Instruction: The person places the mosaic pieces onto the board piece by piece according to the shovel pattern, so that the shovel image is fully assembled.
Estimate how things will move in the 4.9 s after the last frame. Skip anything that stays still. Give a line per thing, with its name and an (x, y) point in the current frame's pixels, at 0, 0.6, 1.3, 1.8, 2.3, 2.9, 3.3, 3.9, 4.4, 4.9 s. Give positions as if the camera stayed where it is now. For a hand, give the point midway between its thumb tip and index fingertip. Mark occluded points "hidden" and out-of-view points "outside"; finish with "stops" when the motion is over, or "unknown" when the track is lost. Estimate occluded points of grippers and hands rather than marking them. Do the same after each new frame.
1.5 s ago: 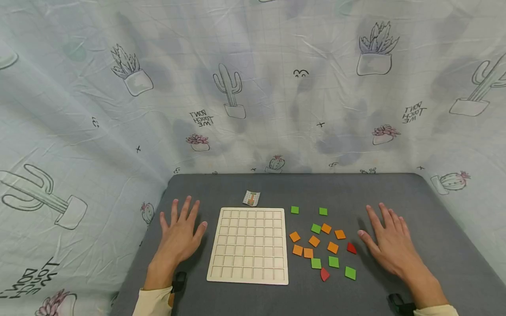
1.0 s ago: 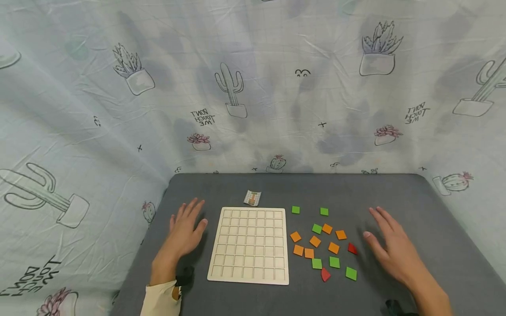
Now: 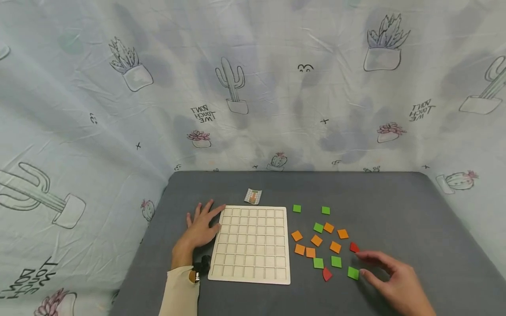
green square mosaic tile: (353, 273) (353, 273) (353, 273) (354, 272) (353, 262) (330, 229) (310, 216) (281, 201) (260, 198) (248, 205)
right hand: (356, 266) (355, 275) (355, 278) (354, 277) (354, 266) (332, 233) (312, 219) (282, 202) (259, 198) (246, 206)

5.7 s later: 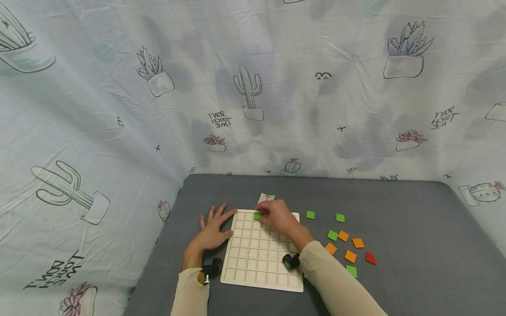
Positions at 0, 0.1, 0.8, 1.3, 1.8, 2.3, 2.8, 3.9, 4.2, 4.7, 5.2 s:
green square mosaic tile: (352, 271) (352, 271) (352, 271) (352, 271) (352, 271) (352, 271) (352, 271) (351, 271) (352, 271) (351, 273) (342, 257)
right hand: (254, 216) (254, 216) (254, 217) (264, 220) (297, 232) (328, 251) (351, 268) (353, 275) (353, 275) (352, 276) (343, 261)

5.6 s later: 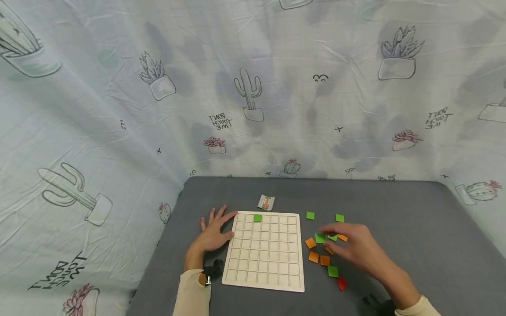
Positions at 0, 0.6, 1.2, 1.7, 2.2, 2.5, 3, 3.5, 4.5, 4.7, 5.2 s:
green square mosaic tile: (320, 238) (293, 219) (279, 212) (269, 216) (266, 218) stops
right hand: (321, 242) (293, 220) (277, 213) (267, 216) (264, 218) (263, 218) (263, 218) (263, 218) (294, 224) (305, 227) (338, 229)

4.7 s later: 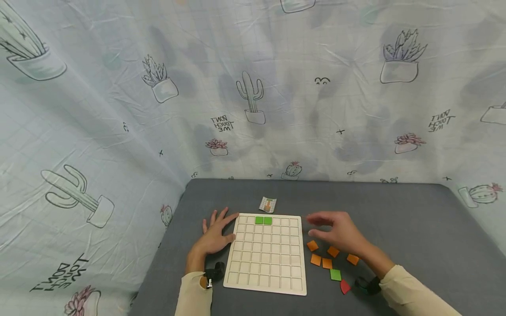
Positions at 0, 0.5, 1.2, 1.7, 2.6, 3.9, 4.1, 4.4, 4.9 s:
green square mosaic tile: (342, 220) (342, 220) (342, 220) (342, 220) (342, 222) (337, 211) (329, 211) (320, 208) (304, 207)
right hand: (306, 229) (339, 230) (358, 225) (349, 221) (343, 223) (339, 212) (331, 211) (321, 209) (305, 208)

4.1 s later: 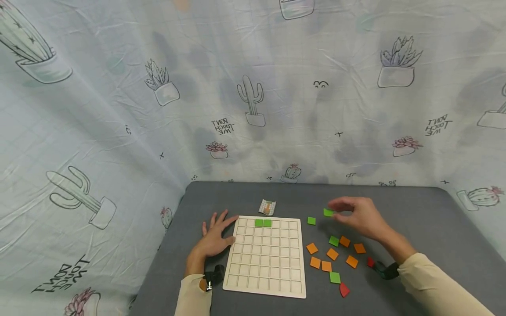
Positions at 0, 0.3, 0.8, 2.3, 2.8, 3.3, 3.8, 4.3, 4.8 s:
green square mosaic tile: (328, 212) (319, 209) (304, 209) (278, 223) stops
right hand: (330, 213) (320, 210) (304, 210) (276, 225) (274, 226) (273, 226) (277, 224) (294, 223) (309, 224)

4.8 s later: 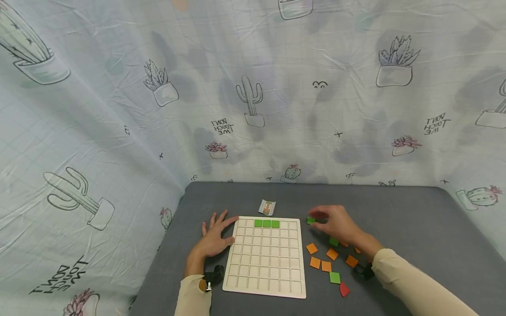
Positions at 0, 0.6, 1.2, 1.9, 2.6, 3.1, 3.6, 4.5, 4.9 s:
green square mosaic tile: (311, 220) (311, 221) (311, 219) (296, 226) (273, 246) (258, 263) (255, 269) stops
right hand: (308, 222) (310, 221) (311, 220) (295, 229) (272, 248) (257, 265) (253, 270) (250, 271) (255, 272)

